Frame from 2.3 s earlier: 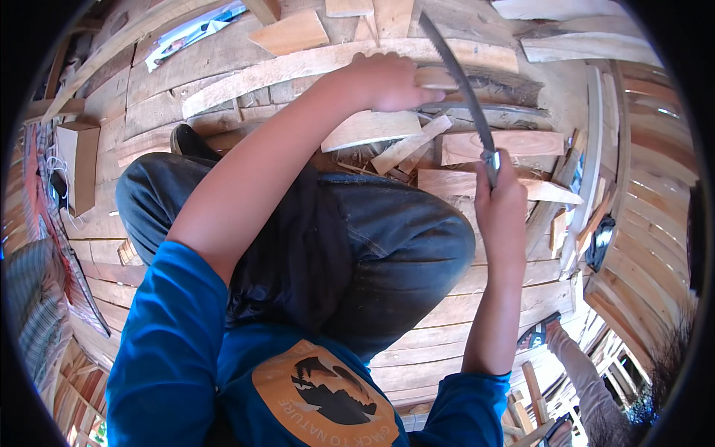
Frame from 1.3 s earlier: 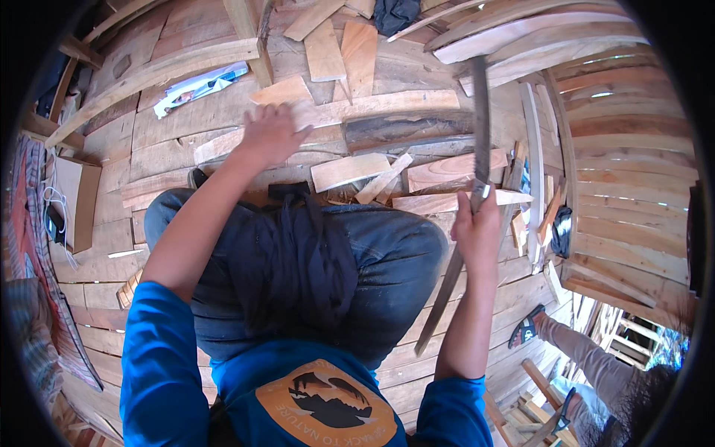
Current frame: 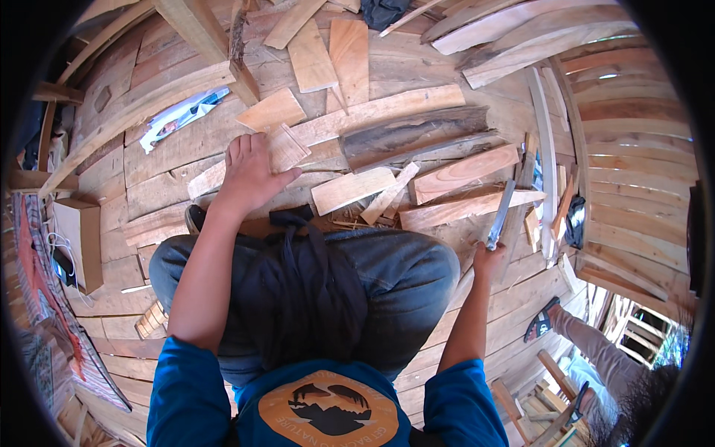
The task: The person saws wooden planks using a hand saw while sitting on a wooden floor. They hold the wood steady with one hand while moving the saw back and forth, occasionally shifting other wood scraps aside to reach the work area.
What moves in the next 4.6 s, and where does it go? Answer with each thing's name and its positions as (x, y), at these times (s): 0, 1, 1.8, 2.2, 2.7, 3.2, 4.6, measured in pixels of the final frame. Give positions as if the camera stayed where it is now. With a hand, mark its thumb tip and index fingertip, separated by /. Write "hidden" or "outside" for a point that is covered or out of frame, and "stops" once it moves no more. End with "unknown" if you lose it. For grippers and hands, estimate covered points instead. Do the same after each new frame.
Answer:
long-handled hand saw: (494, 240) (477, 198) (477, 198) (477, 198) (477, 198) (492, 211) (445, 173)
short flat wooden plank: (276, 152) (282, 156) (285, 153) (287, 147) (287, 143) (369, 144) (377, 136)
thick reddish wooden block: (466, 173) (466, 173) (468, 147) (438, 140) (419, 135) (441, 123) (441, 123)
left hand: (293, 172)/(262, 136) (294, 178)/(266, 138) (298, 173)/(267, 131) (299, 168)/(268, 126) (299, 165)/(267, 123) (381, 171)/(356, 121) (383, 159)/(364, 119)
right hand: (481, 241)/(498, 243) (444, 165)/(489, 169) (467, 131)/(484, 143) (418, 124)/(451, 134) (417, 120)/(446, 121) (482, 210)/(496, 207) (445, 228)/(449, 229)

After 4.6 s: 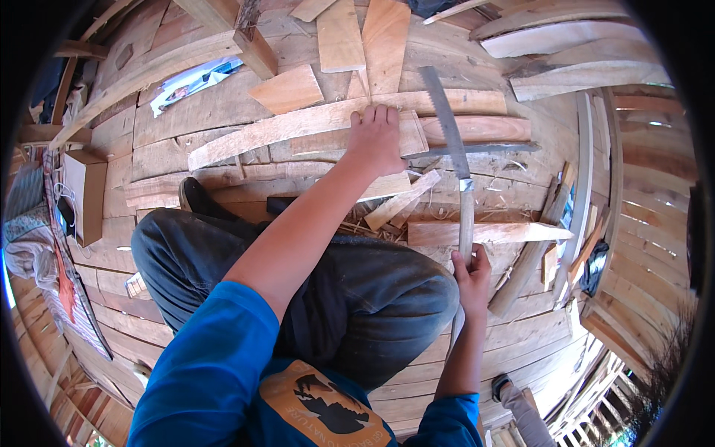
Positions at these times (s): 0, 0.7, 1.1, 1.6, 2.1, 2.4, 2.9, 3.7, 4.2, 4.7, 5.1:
long-handled hand saw: (466, 196) (444, 180) (444, 183) (444, 188) (447, 190) (448, 189) (449, 195) (445, 188) (454, 188) (450, 191) (448, 183)
right hand: (454, 251)/(459, 252) (446, 224)/(453, 223) (444, 229)/(451, 223) (438, 234)/(448, 224) (440, 238)/(448, 231) (441, 237)/(448, 228) (448, 244)/(455, 238) (438, 242)/(445, 234) (447, 237)/(452, 231) (448, 246)/(452, 238) (446, 237)/(452, 231)

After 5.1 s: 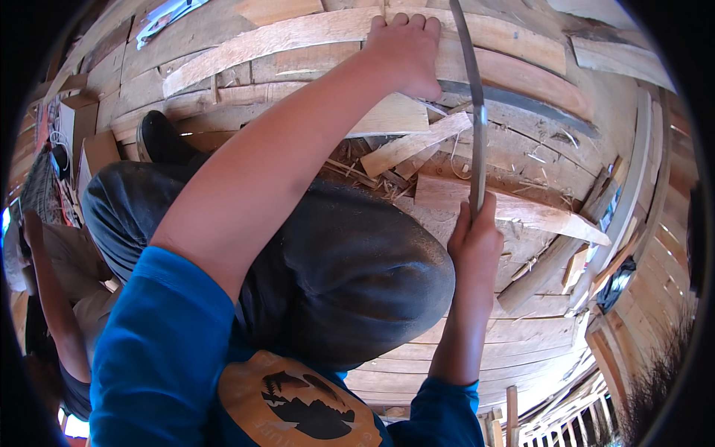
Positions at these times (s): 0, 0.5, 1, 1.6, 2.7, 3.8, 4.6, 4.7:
long-handled hand saw: (480, 124) (476, 151) (482, 124) (485, 150) (492, 129) (489, 143) (495, 159) (495, 140)
short flat wooden plank: (437, 58) (432, 64) (439, 56) (443, 61) (442, 50) (443, 59) (450, 61) (453, 62)
left hand: (426, 86)/(424, 34) (424, 88)/(427, 34) (430, 84)/(431, 33) (434, 87)/(431, 34) (436, 84)/(429, 26) (446, 86)/(430, 24) stops
right hand: (465, 203)/(474, 197) (463, 222)/(473, 213) (465, 201)/(473, 192) (469, 221)/(477, 212) (477, 207)/(484, 200) (473, 215)/(481, 207) (475, 217)/(481, 208) (476, 203)/(482, 195)

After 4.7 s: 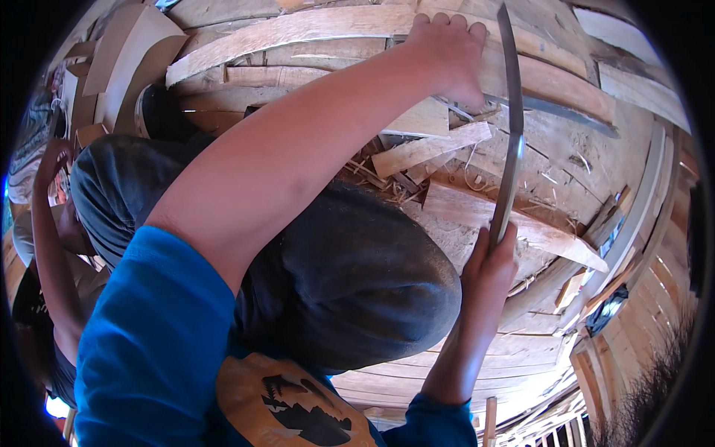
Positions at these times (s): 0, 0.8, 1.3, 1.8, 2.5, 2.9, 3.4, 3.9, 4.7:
long-handled hand saw: (515, 154) (515, 154) (511, 178) (517, 158) (515, 159) (512, 167) (516, 120) (516, 175) (520, 131)
left hand: (469, 87)/(465, 31) (476, 94)/(466, 33) (482, 95)/(471, 26) (481, 91)/(470, 26) (483, 94)/(472, 28) (475, 95)/(469, 32) (479, 92)/(474, 31) stops
right hand: (488, 216)/(494, 209) (488, 233)/(495, 225) (485, 237)/(493, 227) (489, 233)/(495, 228) (490, 236)/(498, 224) (488, 226)/(493, 221) (493, 207)/(500, 200) (489, 228)/(495, 221) (492, 214)/(497, 211)

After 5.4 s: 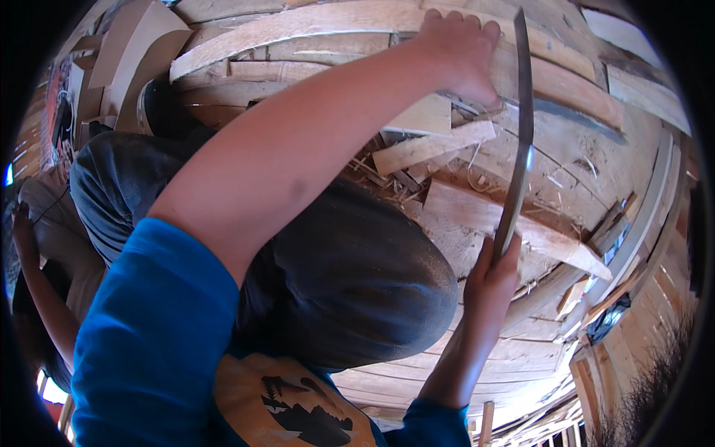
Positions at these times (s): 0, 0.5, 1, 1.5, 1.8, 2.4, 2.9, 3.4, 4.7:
long-handled hand saw: (523, 165) (533, 129) (529, 178) (533, 135) (532, 148) (535, 126) (524, 167) (531, 148) (524, 214)
left hand: (491, 95)/(486, 35) (492, 95)/(488, 37) (495, 97)/(489, 38) (500, 97)/(492, 34) (499, 95)/(491, 34) (498, 107)/(495, 49) stops
right hand: (494, 240)/(503, 232) (500, 216)/(506, 212) (492, 239)/(502, 232) (498, 227)/(507, 217) (498, 233)/(506, 227) (503, 216)/(511, 210) (494, 240)/(501, 233) (501, 229)/(508, 224) (487, 272)/(493, 267)

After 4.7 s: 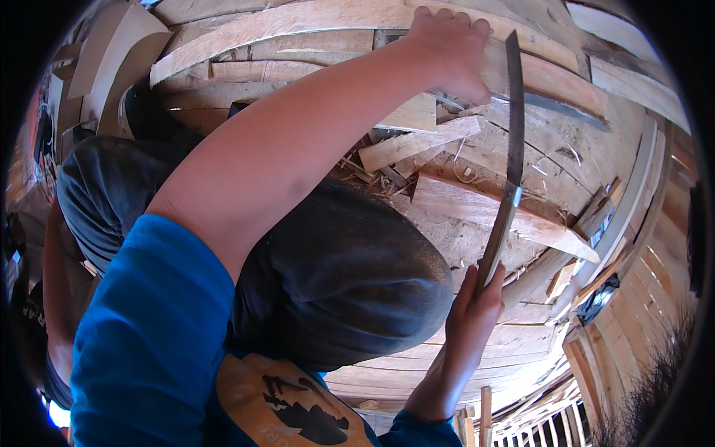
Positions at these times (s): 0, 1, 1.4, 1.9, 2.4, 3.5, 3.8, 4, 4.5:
long-handled hand saw: (509, 202) (519, 126) (520, 115) (513, 261) (513, 236) (519, 247) (523, 251) (519, 248) (548, 291)
short flat wooden plank: (484, 65) (483, 78) (484, 72) (422, 48) hidden hidden (20, 259) (34, 259) (436, 127)
left hand: (476, 91)/(473, 38) (471, 100)/(478, 46) (474, 98)/(469, 38) (311, 198)/outside unknown
right hand: (477, 261)/(482, 255) (485, 202)/(492, 202) (493, 198)/(502, 194) (430, 318)/(440, 306) (433, 296)/(450, 290) (436, 292)/(445, 287) (438, 293)/(442, 289) (435, 292)/(439, 289) (467, 315)/(465, 302)

